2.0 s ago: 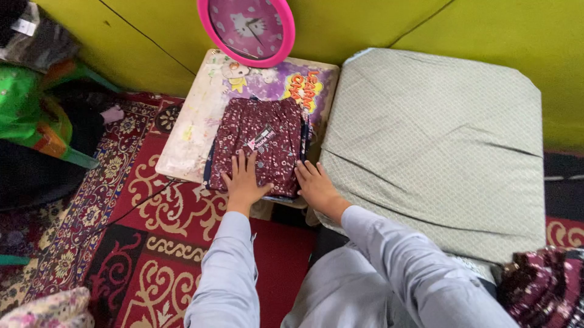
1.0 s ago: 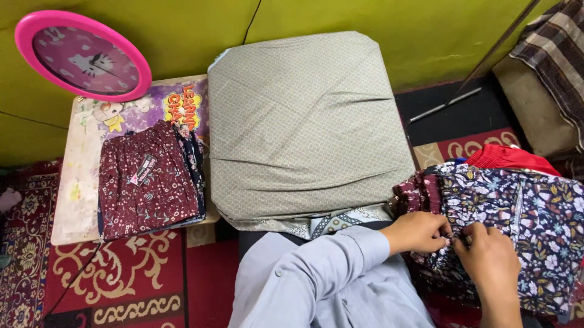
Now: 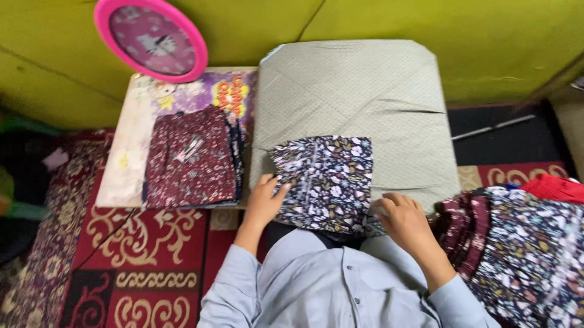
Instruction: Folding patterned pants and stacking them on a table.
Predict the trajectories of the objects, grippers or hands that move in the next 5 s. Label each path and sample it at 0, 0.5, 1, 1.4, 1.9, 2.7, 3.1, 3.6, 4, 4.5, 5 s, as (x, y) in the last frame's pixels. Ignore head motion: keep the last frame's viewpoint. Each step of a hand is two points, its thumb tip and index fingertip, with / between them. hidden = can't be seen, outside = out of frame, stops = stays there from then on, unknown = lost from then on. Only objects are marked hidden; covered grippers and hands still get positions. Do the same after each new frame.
navy floral pants: (323, 184) (311, 187) (327, 186) (343, 190) (335, 188) (338, 186) (340, 186) (340, 154) (346, 73) (339, 140) (335, 151)
left hand: (289, 187)/(282, 184) (280, 197)/(269, 189) (271, 201)/(263, 192) (270, 196)/(263, 188) (252, 190)/(253, 188) (251, 189)/(251, 184) (274, 209)/(274, 186) (266, 139)/(265, 133) (264, 125)/(263, 113) (271, 182)/(268, 176) (297, 185)/(300, 170)
right hand: (378, 219)/(376, 207) (309, 206)/(301, 188) (407, 201)/(406, 187) (437, 208)/(435, 196) (409, 195)/(411, 191) (438, 194)/(432, 182) (395, 202)/(394, 182) (415, 137)/(413, 128) (450, 100)/(459, 82) (436, 180)/(427, 169) (379, 185)/(382, 169)

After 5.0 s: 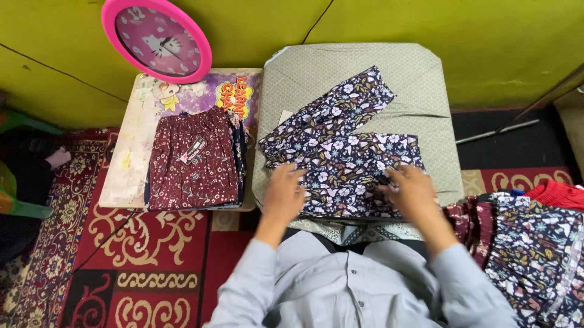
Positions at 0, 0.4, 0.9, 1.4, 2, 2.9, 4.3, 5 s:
navy floral pants: (339, 153) (344, 157) (344, 157) (337, 155) (326, 176) (322, 173) (331, 183) (332, 187)
left hand: (301, 186)/(304, 171) (331, 198)/(324, 171) (331, 203)/(325, 173) (330, 217)/(335, 211) (322, 198)/(322, 196) (346, 206)/(348, 196) (326, 189)/(301, 145) (328, 186)/(305, 143)
right hand: (382, 188)/(386, 173) (358, 200)/(373, 171) (326, 202)/(330, 168) (397, 155)/(394, 147) (403, 161)/(408, 153) (381, 148)/(388, 137) (364, 160)/(386, 141) (393, 141)/(393, 133)

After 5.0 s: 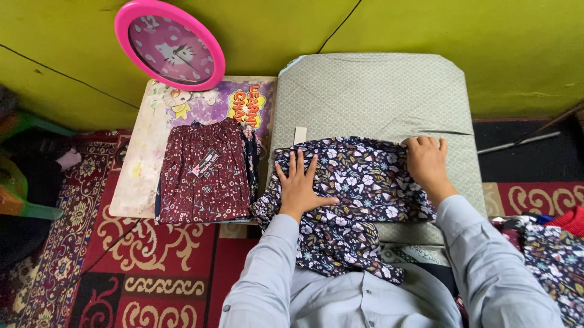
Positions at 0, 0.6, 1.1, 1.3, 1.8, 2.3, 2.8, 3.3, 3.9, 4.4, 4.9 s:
navy floral pants: (342, 199) (332, 214) (396, 78) (373, 127) (366, 162) (372, 171) (372, 171) (369, 171) (354, 197) stops
left hand: (339, 201)/(315, 155) (287, 162)/(286, 153) (292, 113)/(292, 102) (309, 170)/(314, 165) (306, 216)/(304, 207) (351, 208)/(343, 181) (352, 211)/(346, 182) (357, 238)/(368, 231) (345, 208)/(345, 202) (353, 207)/(349, 182) (341, 190)/(329, 157)
right hand: (407, 152)/(406, 143) (367, 224)/(370, 215) (462, 109)/(487, 87) (458, 167)/(459, 164) (447, 242)/(449, 221) (372, 224)/(388, 187) (347, 216)/(355, 180) (429, 184)/(429, 176) (426, 184)/(435, 182) (468, 199)/(475, 196) (335, 205)/(339, 173)

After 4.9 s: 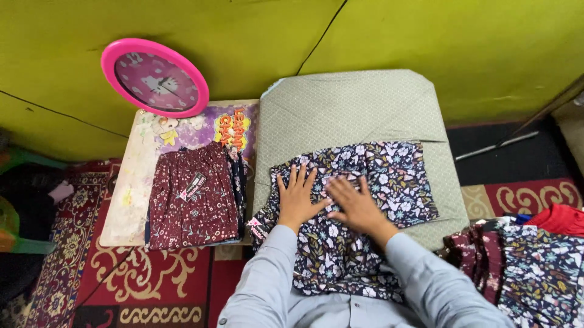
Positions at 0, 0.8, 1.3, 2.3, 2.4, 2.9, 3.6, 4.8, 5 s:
navy floral pants: (345, 208) (341, 211) (339, 210) (367, 107) (364, 127) (347, 179) (342, 190) (321, 205) (324, 204)
left hand: (328, 202)/(314, 171) (329, 199)/(316, 169) (307, 181)/(299, 160) (262, 119)/(265, 104) (281, 154)/(286, 147) (287, 225)/(291, 220) (326, 217)/(318, 193) (279, 236)/(276, 239) (311, 230)/(308, 226)
right hand: (324, 217)/(326, 185) (381, 156)/(388, 138) (395, 173)/(387, 154) (444, 110)/(463, 89) (447, 143)/(462, 125) (444, 217)/(435, 210) (371, 219)/(388, 188) (387, 245)/(385, 242) (389, 182)/(396, 182)

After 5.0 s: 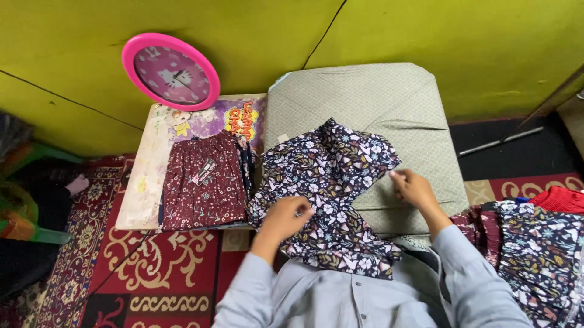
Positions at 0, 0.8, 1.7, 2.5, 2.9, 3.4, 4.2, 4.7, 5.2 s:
navy floral pants: (324, 193) (340, 200) (339, 205) (330, 211) (329, 222) (329, 211) (349, 149) (350, 164) (350, 164)
left hand: (311, 214)/(308, 211) (360, 232)/(355, 219) (322, 203)/(307, 175) (298, 185)/(292, 159) (282, 181)/(285, 160) (269, 157)/(271, 152) (299, 206)/(298, 202) (331, 204)/(331, 183) (334, 208)/(327, 184)
right hand: (386, 174)/(393, 176) (445, 195)/(457, 187) (364, 191)/(381, 167) (378, 198)/(379, 189) (362, 237)/(357, 226) (376, 200)/(368, 192) (447, 202)/(444, 193) (339, 213)/(344, 188) (371, 193)/(391, 170)

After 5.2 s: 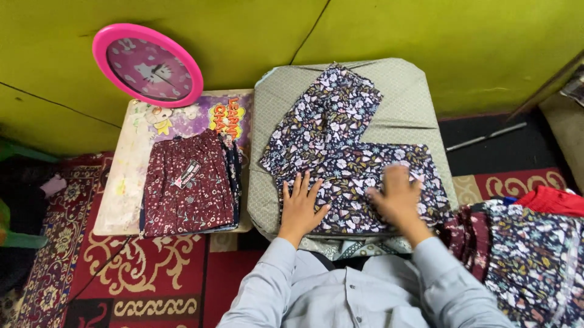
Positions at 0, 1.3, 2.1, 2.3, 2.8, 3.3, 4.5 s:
navy floral pants: (342, 159) (333, 187) (326, 193) (326, 193) (326, 193) (330, 193) (340, 183)
left hand: (328, 206)/(320, 180) (312, 199)/(313, 190) (299, 190)/(288, 163) (299, 190)/(287, 163) (300, 189)/(289, 163) (295, 190)/(293, 174) (273, 179)/(273, 178)
right hand: (366, 188)/(386, 165) (399, 171)/(406, 161) (307, 193)/(306, 168) (357, 159)/(367, 136) (318, 176)/(321, 146) (386, 228)/(393, 223) (386, 215)/(393, 203)

